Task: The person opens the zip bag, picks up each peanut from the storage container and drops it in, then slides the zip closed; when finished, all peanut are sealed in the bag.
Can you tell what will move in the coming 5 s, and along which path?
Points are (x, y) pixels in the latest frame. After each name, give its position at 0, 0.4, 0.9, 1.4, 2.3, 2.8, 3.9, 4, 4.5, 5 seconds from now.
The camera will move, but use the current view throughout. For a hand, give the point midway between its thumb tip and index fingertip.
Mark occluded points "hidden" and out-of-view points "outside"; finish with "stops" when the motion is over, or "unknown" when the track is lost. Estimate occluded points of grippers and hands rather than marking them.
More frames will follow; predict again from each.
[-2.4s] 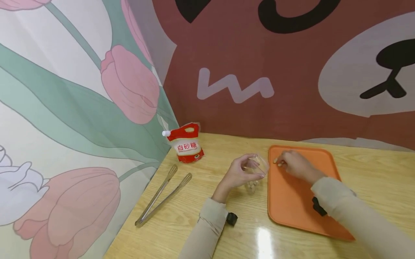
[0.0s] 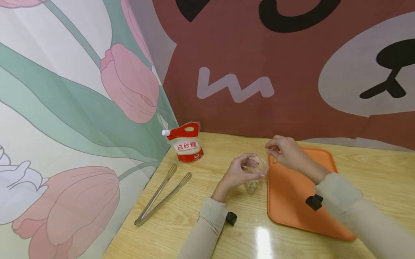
clear zip bag: (254, 173) (255, 173) (255, 174) (254, 174) (253, 175) (254, 170) (292, 173) (293, 174) (289, 177) (286, 179)
peanut in shell: (274, 160) (274, 160) (274, 159) (274, 150) hidden hidden hidden hidden hidden hidden
left hand: (263, 165) (262, 165) (262, 164) (262, 165) (262, 165) (260, 159) (277, 156) (279, 156) (282, 161) (283, 163)
right hand: (268, 152) (276, 157) (277, 162) (276, 154) (261, 162) (266, 168) (315, 162) (316, 162) (288, 164) (285, 165)

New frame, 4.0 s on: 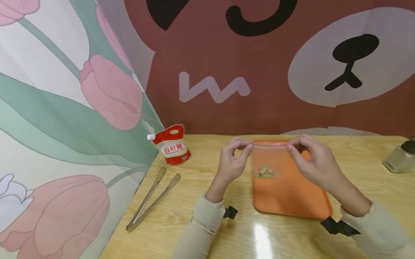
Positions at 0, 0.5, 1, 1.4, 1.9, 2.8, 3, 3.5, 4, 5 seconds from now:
clear zip bag: (269, 162) (266, 165) (264, 167) (266, 165) (267, 166) (267, 166) (267, 165) (268, 167) (267, 169) (233, 185)
left hand: (255, 147) (259, 151) (260, 153) (259, 153) (261, 153) (259, 152) (256, 152) (264, 154) (262, 155) (222, 172)
right hand: (288, 149) (264, 153) (262, 155) (267, 155) (272, 156) (281, 157) (286, 157) (270, 157) (272, 159) (249, 174)

